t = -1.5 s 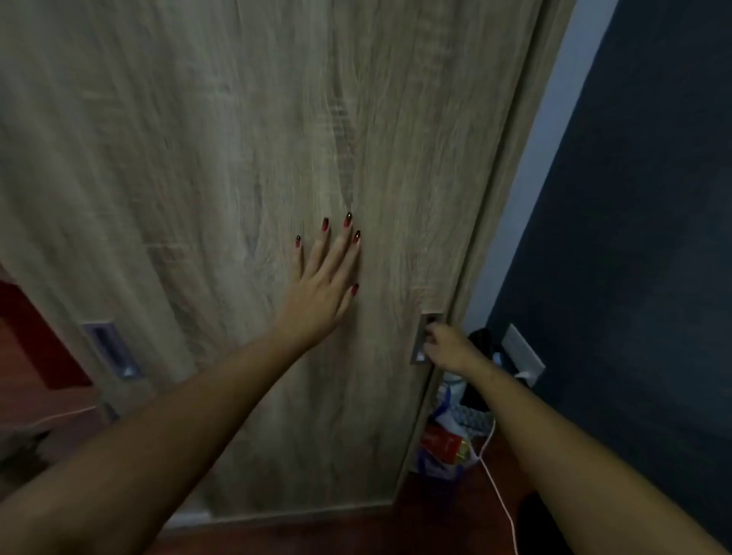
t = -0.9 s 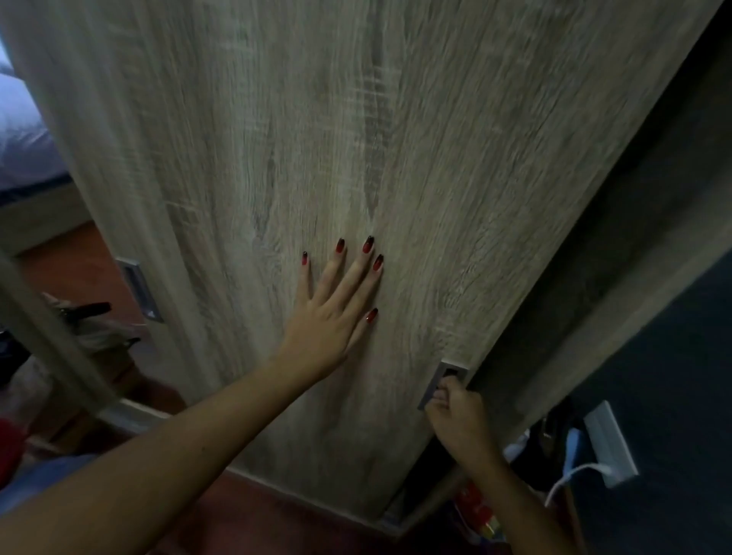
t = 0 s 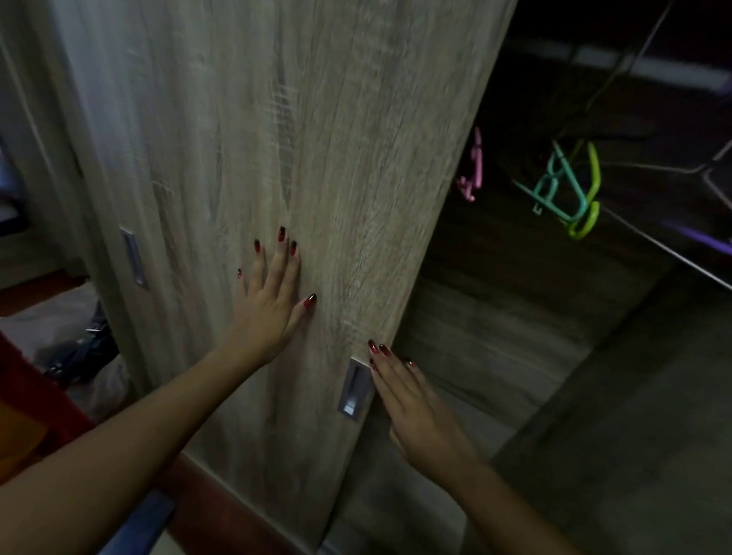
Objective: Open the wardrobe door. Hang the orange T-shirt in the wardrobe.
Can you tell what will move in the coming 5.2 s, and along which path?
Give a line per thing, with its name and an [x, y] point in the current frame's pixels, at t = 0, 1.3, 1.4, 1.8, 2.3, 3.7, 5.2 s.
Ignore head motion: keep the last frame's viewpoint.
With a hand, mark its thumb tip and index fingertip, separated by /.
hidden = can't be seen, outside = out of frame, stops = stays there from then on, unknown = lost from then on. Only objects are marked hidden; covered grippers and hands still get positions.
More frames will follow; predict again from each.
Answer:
wooden sliding wardrobe door: [263, 229] [119, 227] [106, 224] [207, 59] stops
orange T-shirt: [16, 441] [16, 441] [16, 441] [16, 441] outside [474, 483] [392, 347]
mint green plastic hanger: [557, 189] [557, 189] [557, 189] [557, 189] [557, 189] [557, 189] [545, 177]
left hand: [310, 297]/[291, 247] [231, 273]/[210, 233] [214, 303]/[194, 272] outside outside [425, 445]/[435, 409] [435, 244]/[472, 230]
right hand: [397, 422]/[375, 367] [316, 380]/[297, 331] [299, 396]/[286, 354] [79, 401]/[71, 379] outside [446, 327]/[433, 311] [581, 183]/[587, 172]

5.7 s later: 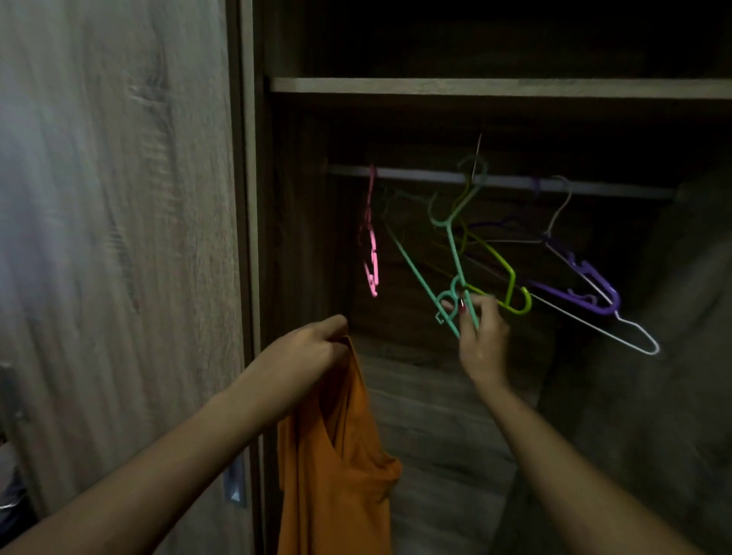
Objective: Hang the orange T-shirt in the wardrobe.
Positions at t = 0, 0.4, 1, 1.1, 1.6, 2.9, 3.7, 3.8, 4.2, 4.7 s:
orange T-shirt: [337, 463] [348, 487] [356, 501] [361, 504] [379, 533] [462, 542] [625, 543] [670, 551] [679, 475] [602, 400]
mint green plastic hanger: [440, 257] [450, 295] [489, 337] [481, 349] [465, 297] [479, 392] [592, 371] [610, 371] [656, 309] [638, 227]
left hand: [352, 353]/[362, 339] [350, 370]/[356, 349] [349, 375]/[369, 358] [350, 372]/[372, 357] [364, 371]/[392, 361] [360, 391]/[369, 395] [455, 362]/[464, 376] [473, 370]/[482, 379] [534, 371]/[539, 358] [518, 355]/[534, 345]
right hand: [465, 308]/[463, 304] [476, 389]/[486, 370] [485, 391]/[491, 379] [494, 387]/[491, 373] [508, 335]/[492, 321] [494, 371]/[492, 381] outside/[719, 401] outside outside/[691, 315] [639, 262]/[618, 247]

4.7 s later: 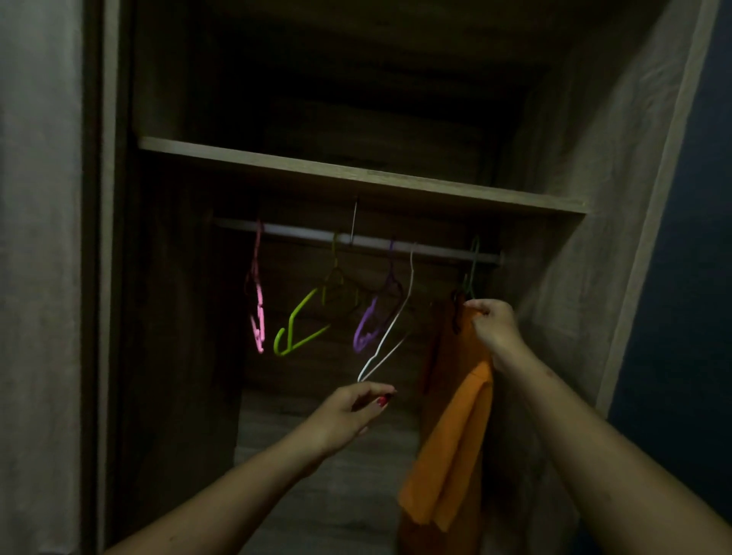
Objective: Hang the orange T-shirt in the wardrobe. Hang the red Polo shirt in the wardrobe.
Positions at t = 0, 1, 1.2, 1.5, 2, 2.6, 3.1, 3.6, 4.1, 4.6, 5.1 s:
orange T-shirt: [452, 435] [437, 460] stops
left hand: [382, 402]/[395, 390] [161, 467]/[184, 447] outside unknown
right hand: [473, 313]/[460, 301] [259, 408]/[238, 395] [12, 490]/outside outside unknown

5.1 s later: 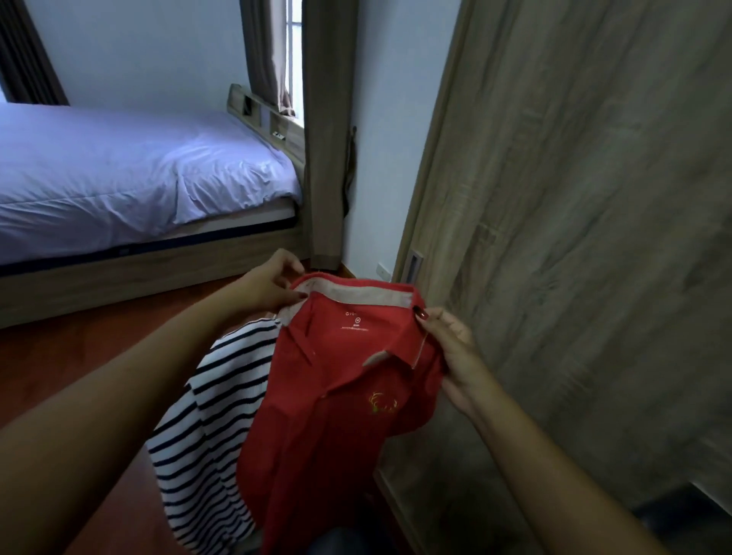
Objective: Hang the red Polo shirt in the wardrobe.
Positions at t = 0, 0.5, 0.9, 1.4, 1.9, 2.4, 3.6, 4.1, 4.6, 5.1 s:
red polo shirt: [332, 412] [617, 540] outside outside outside outside outside hidden hidden hidden
left hand: [303, 296]/[302, 274] [519, 377]/[550, 357] outside unknown
right hand: [418, 316]/[418, 319] outside unknown

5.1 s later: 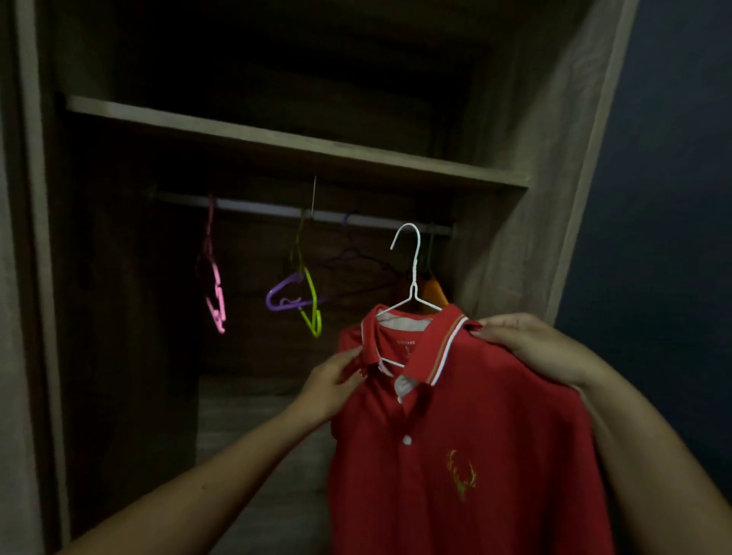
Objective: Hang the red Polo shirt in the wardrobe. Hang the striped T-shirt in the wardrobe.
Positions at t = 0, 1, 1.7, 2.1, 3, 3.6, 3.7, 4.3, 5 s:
red polo shirt: [463, 458] [397, 423] stops
white wire hanger: [409, 309] [403, 263] stops
left hand: [365, 376]/[364, 352] [294, 383]/[304, 373] unknown
right hand: [469, 329]/[455, 338] [379, 305]/[377, 303] outside unknown

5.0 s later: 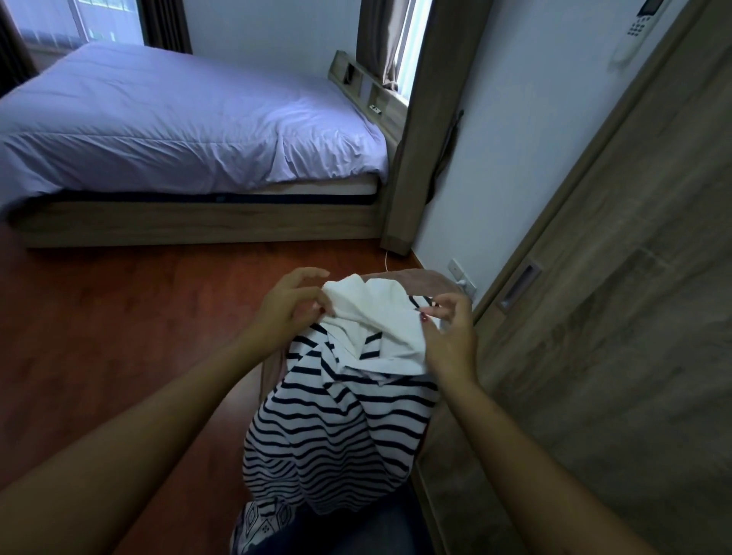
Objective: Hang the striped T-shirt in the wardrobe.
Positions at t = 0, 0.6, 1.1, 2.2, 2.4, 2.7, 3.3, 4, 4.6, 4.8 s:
striped T-shirt: [343, 400] [356, 401] [570, 480] hidden hidden hidden hidden hidden hidden hidden
left hand: [325, 312]/[333, 310] [374, 294]/[389, 279] [446, 277]/[489, 242] unknown
right hand: [426, 318]/[427, 306] [464, 287]/[456, 283] outside unknown

